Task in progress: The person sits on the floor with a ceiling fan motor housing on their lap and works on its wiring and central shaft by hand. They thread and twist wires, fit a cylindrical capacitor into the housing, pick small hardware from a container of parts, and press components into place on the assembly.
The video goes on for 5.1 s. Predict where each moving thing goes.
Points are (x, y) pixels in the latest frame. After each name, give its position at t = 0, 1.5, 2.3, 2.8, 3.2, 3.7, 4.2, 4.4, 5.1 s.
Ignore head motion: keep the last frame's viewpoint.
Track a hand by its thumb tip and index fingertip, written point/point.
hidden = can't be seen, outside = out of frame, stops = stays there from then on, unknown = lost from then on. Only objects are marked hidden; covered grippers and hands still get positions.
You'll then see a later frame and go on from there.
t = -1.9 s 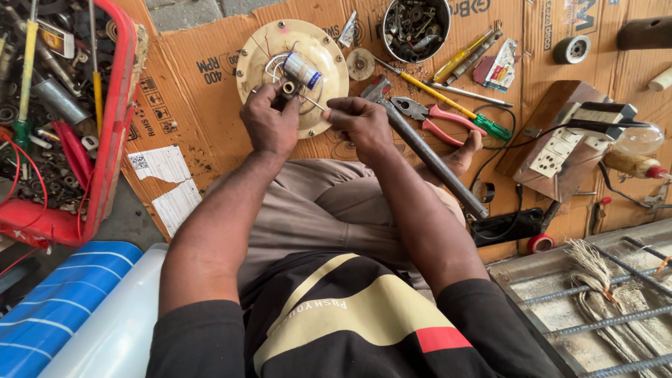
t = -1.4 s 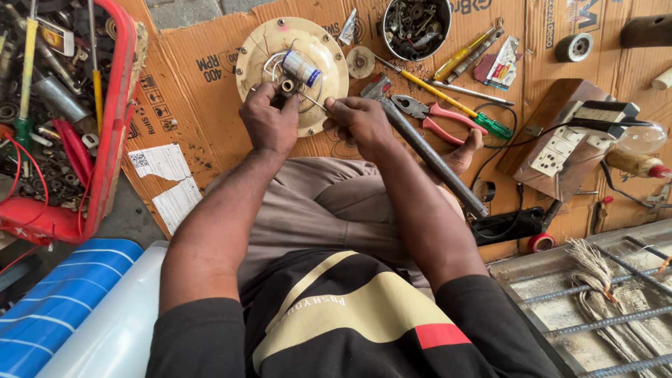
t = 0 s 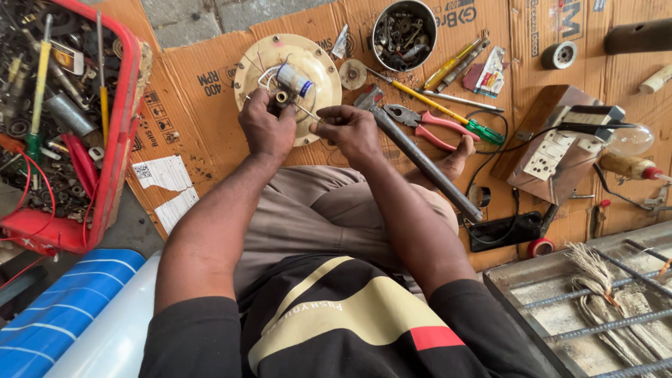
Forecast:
cream ceiling fan motor housing: (287, 89) (287, 90) (287, 89) (287, 91) (290, 99) (287, 93) (292, 101) (293, 101) (286, 93)
small yellow-handled screwdriver: (321, 121) (318, 122) (317, 123) (317, 125) (316, 137) (316, 123) (319, 138) (321, 141) (316, 120)
left hand: (295, 100)/(280, 96) (293, 103)/(278, 99) (292, 101)/(278, 96) (291, 100)/(280, 84) (285, 116)/(278, 94) (290, 101)/(275, 92) (294, 121)/(280, 114) (295, 124)/(280, 115) (291, 101)/(274, 96)
right hand: (306, 118)/(312, 108) (307, 116)/(304, 116) (306, 111)/(309, 118) (301, 120)/(298, 105) (310, 129)/(304, 128) (308, 124)/(305, 113) (318, 136)/(320, 138) (319, 134)/(319, 144) (308, 117)/(313, 106)

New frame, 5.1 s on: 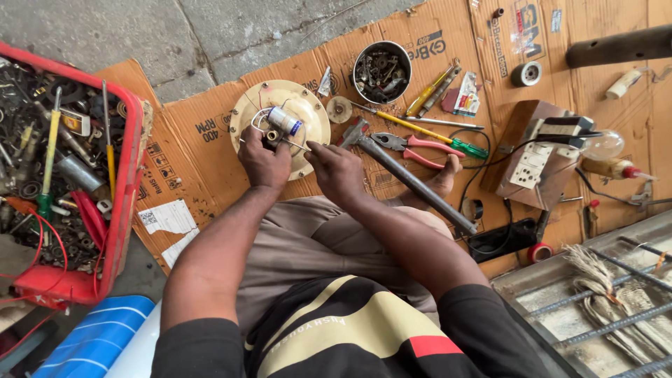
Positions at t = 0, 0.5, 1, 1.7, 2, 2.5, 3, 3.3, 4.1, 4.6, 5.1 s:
white and blue cylindrical capacitor: (285, 121) (285, 121) (285, 121) (288, 122) (292, 124) (295, 140) (292, 124) (287, 122) stops
small yellow-handled screwdriver: (310, 151) (308, 168) (309, 174) (312, 170) (320, 158) (345, 136) (317, 150) (316, 154) (307, 162) stops
left hand: (284, 135)/(268, 133) (281, 160)/(269, 154) (285, 162)/(269, 160) (286, 143)/(269, 132) (285, 131)/(272, 124) (280, 131)/(279, 113) (293, 129)/(280, 123) (294, 130)/(281, 124) (284, 140)/(271, 143) (281, 144)/(268, 145) (285, 131)/(269, 133)
right hand: (302, 150)/(305, 139) (305, 165)/(310, 168) (308, 169)/(311, 176) (302, 152)/(299, 170) (311, 147)/(312, 162) (341, 124)/(335, 137) (309, 143)/(306, 139) (306, 147)/(304, 142) (297, 154)/(297, 171) (295, 160)/(302, 156) (304, 142)/(290, 139)

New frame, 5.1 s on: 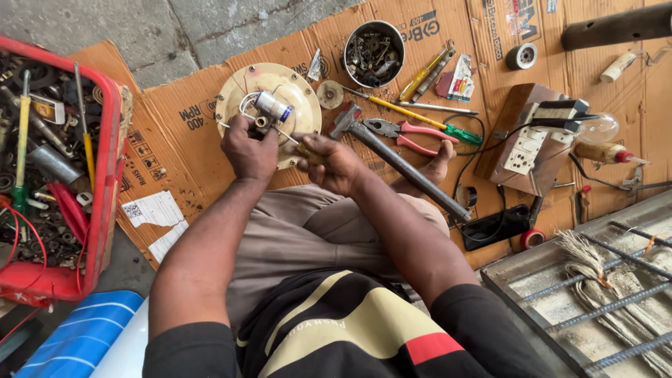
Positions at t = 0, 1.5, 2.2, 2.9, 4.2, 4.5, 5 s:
cream ceiling fan motor housing: (268, 116) (263, 102) (264, 105) (273, 124) (275, 120) stops
white and blue cylindrical capacitor: (274, 106) (274, 106) (274, 106) (274, 106) (301, 119) stops
small yellow-handled screwdriver: (301, 147) (291, 146) (292, 154) (325, 144) (354, 125) (348, 134) (342, 137)
left hand: (274, 118)/(258, 120) (264, 120)/(246, 122) (269, 128)/(250, 126) (295, 121)/(278, 116) (320, 122)/(301, 122) (320, 124)/(308, 118) (323, 127)/(313, 118)
right hand: (294, 130)/(280, 126) (278, 131)/(276, 136) (290, 135)/(283, 155) (327, 132)/(322, 143) (325, 133)/(329, 127) (314, 121)/(312, 122) (314, 121)/(314, 122)

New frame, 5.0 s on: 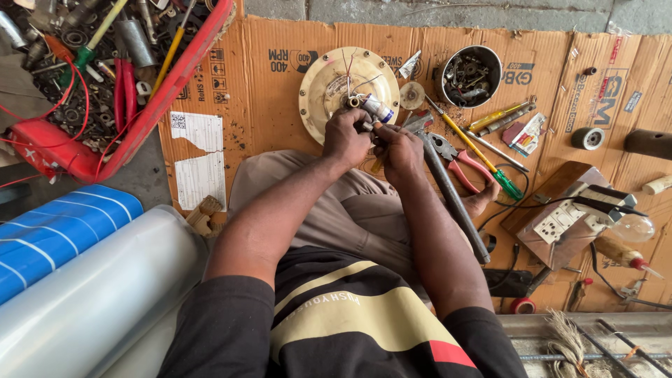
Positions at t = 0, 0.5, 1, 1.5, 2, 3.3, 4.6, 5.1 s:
small yellow-handled screwdriver: (392, 142) (397, 137) (416, 152) (471, 216) (476, 217) (395, 175) (368, 155) (371, 147)
left hand: (377, 126)/(373, 114) (368, 125)/(364, 109) (205, 54)/(205, 52) unknown
right hand: (374, 116)/(373, 117) (385, 122)/(387, 123) (400, 138)/(401, 131) (466, 200)/(464, 192) (471, 200)/(472, 193) (385, 164)/(382, 157) (357, 119)/(371, 118) (359, 109)/(374, 106)

